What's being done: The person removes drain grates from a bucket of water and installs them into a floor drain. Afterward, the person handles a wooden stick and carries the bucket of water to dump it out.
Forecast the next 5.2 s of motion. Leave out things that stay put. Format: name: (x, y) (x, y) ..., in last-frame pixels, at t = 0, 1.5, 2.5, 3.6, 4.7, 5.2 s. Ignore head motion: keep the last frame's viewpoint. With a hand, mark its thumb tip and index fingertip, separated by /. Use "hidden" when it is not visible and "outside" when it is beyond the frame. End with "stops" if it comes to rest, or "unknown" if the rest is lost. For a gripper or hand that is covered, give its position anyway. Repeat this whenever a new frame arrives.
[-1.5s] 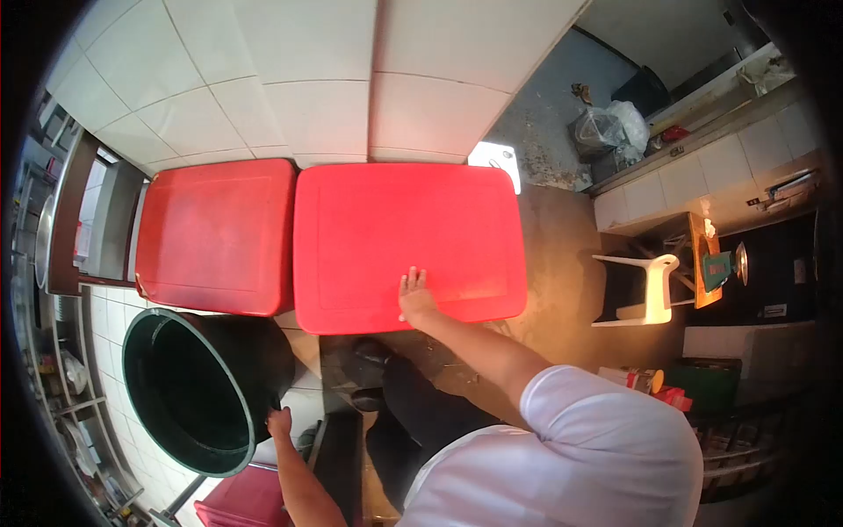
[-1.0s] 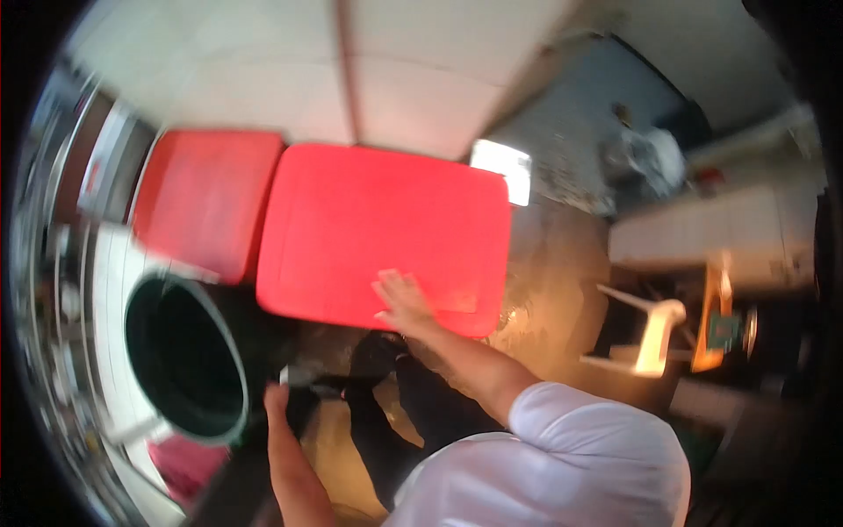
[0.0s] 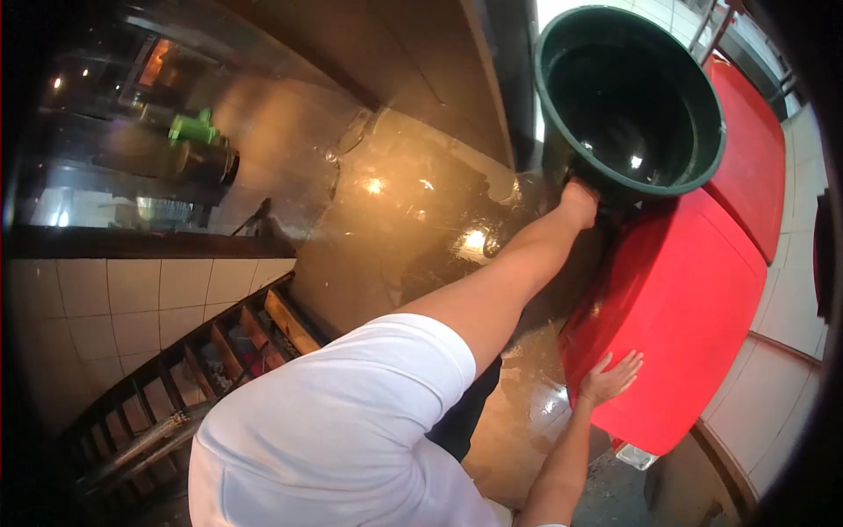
large dark green bucket: (627, 112) (546, 176) (501, 187) (297, 222) (253, 181) (236, 169)
left hand: (589, 214)/(590, 193) (312, 170)/(326, 144) unknown
right hand: (615, 354)/(638, 350) (430, 257)/(458, 252) (406, 213)/(413, 216) (266, 195)/(272, 200) (247, 167)/(249, 178) (239, 160)/(241, 170)

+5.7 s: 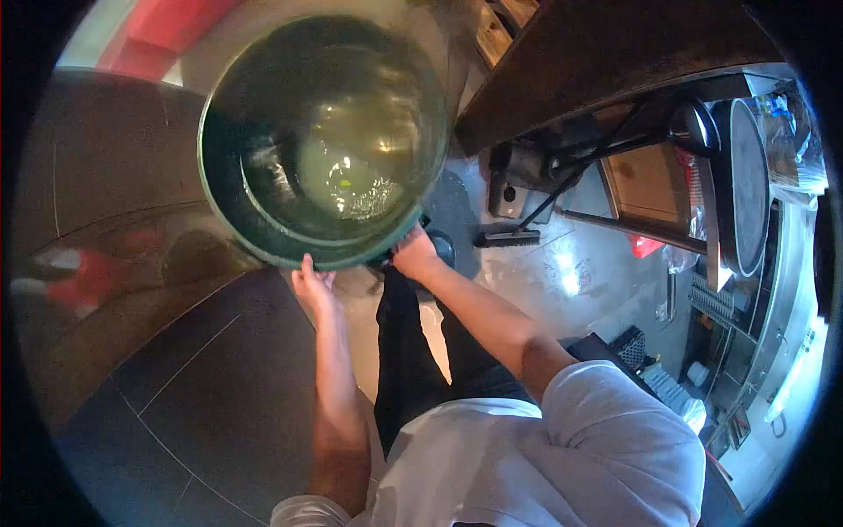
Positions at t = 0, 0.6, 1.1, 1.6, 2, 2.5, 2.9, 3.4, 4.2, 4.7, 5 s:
large dark green bucket: (325, 145) (343, 171) (369, 211) (414, 261) (432, 300) (413, 296) (423, 322) (459, 353) (505, 370) (517, 375) (540, 378)
left hand: (306, 257)/(308, 269) (314, 270)/(325, 287) (323, 276)/(324, 285) (389, 339)/(386, 344) (439, 394)/(438, 390) (424, 400)/(443, 394) (426, 406)/(436, 398) (496, 400)/(497, 397) (547, 424)/(553, 408) (546, 425)/(559, 408) (553, 426)/(558, 408)
right hand: (397, 253)/(390, 237) (406, 262)/(397, 247) (407, 280)/(406, 272) (447, 321)/(446, 315) (492, 355)/(490, 347) (491, 337)/(478, 336) (492, 359)/(481, 351) (536, 335)/(521, 328) (575, 357)/(563, 353) (574, 363)/(564, 357) (585, 354)/(578, 351)

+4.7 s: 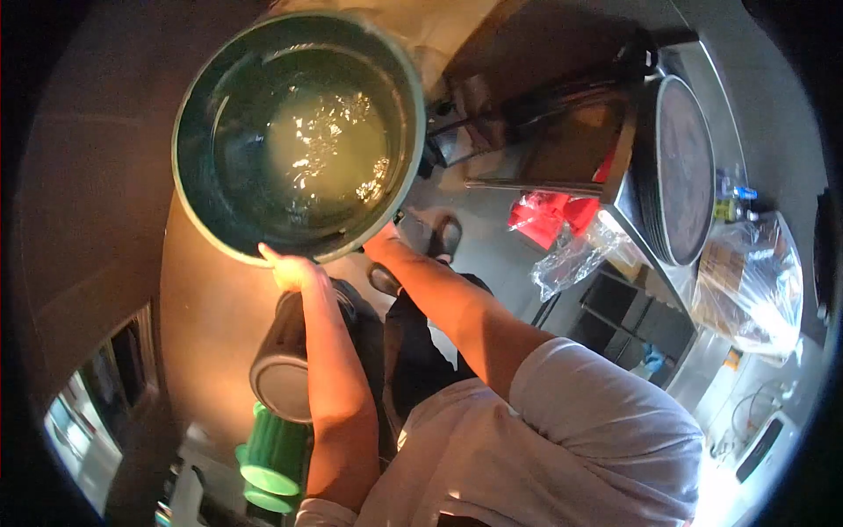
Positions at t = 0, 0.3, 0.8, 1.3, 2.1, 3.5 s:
large dark green bucket: (300, 140) (315, 172) (365, 215) (443, 260) (475, 276) (544, 338)
left hand: (262, 246)/(295, 258) (268, 250)/(294, 258) (372, 315)/(390, 317) (421, 370)/(407, 364) (426, 369)/(412, 364) (549, 404)/(537, 401)
right hand: (359, 226)/(356, 211) (378, 244)/(374, 238) (447, 258)/(442, 250) (502, 286)/(492, 278) (511, 313)/(508, 307) (614, 357)/(612, 348)

